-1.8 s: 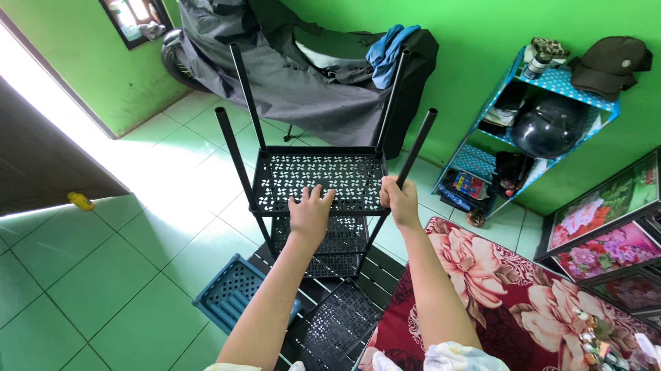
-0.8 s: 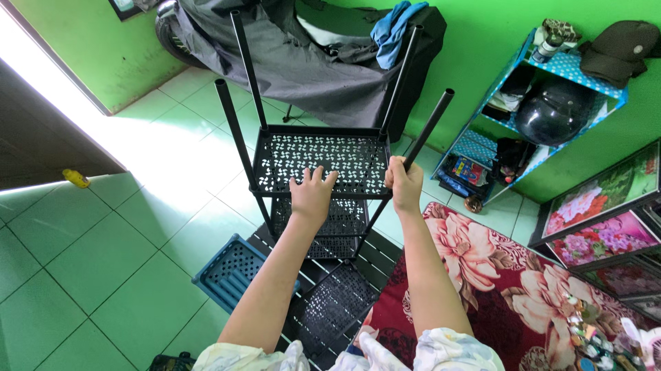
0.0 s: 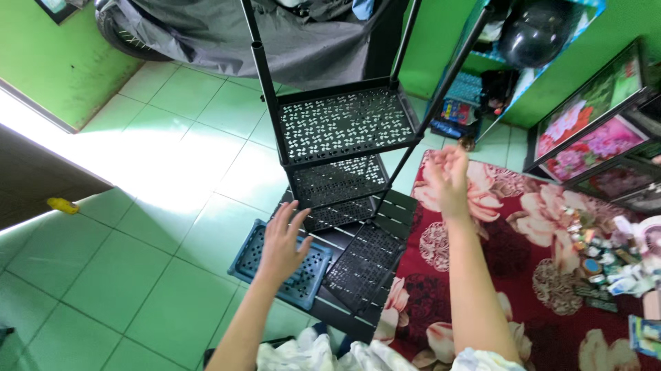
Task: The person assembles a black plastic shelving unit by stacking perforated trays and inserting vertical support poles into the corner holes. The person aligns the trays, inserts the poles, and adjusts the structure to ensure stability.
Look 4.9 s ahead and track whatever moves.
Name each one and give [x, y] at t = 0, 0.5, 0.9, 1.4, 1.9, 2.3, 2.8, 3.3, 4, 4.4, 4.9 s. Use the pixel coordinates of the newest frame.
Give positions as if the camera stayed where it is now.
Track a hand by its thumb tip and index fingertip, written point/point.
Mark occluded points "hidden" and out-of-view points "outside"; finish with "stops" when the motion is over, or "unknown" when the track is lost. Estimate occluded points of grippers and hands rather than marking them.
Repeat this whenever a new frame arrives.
black plastic shelving unit: [344, 132] [344, 132] [344, 132] [344, 132] [332, 122] [326, 118] [321, 116] [309, 115] [324, 118] [324, 119] [274, 97]
left hand: [310, 239]/[306, 209] [293, 265]/[278, 236] [281, 253]/[265, 221] [270, 95]/[252, 64] [278, 66]/[272, 74] [279, 62]/[275, 81] [280, 63]/[275, 81] [275, 67]/[276, 77] [277, 118]/[276, 106] [282, 117]/[284, 106] [265, 134]/[257, 108]
right hand: [428, 165]/[444, 150] [423, 193]/[434, 180] [398, 193]/[400, 186] [290, 160]/[305, 135] [264, 136]/[267, 142] [271, 132]/[272, 152] [278, 136]/[276, 157] [275, 134]/[275, 156] [273, 128]/[276, 116] [295, 126]/[291, 125] [265, 116]/[271, 106]

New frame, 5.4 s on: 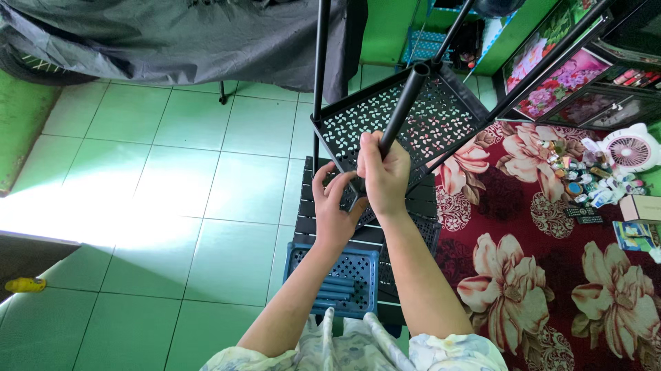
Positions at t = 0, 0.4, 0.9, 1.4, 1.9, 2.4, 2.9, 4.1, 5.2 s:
black plastic shelving unit: [398, 129] [392, 129] [396, 131] [398, 129] [397, 129] [402, 128] [427, 125] [414, 131] [406, 138]
left hand: [366, 200]/[353, 175] [366, 202]/[358, 182] [366, 202]/[358, 182] [361, 201]/[357, 183] [360, 200]/[357, 182] [366, 201]/[356, 178] [381, 151]/[356, 131] [357, 139]/[358, 162] [341, 12]/[325, 2]
right hand: [367, 137]/[369, 160] [365, 139]/[366, 164] [362, 144]/[369, 167] [357, 154]/[359, 176] [357, 155]/[361, 177] [372, 163]/[367, 153] [506, 114]/[524, 104] [488, 77]/[493, 98] [382, 177]/[402, 154]

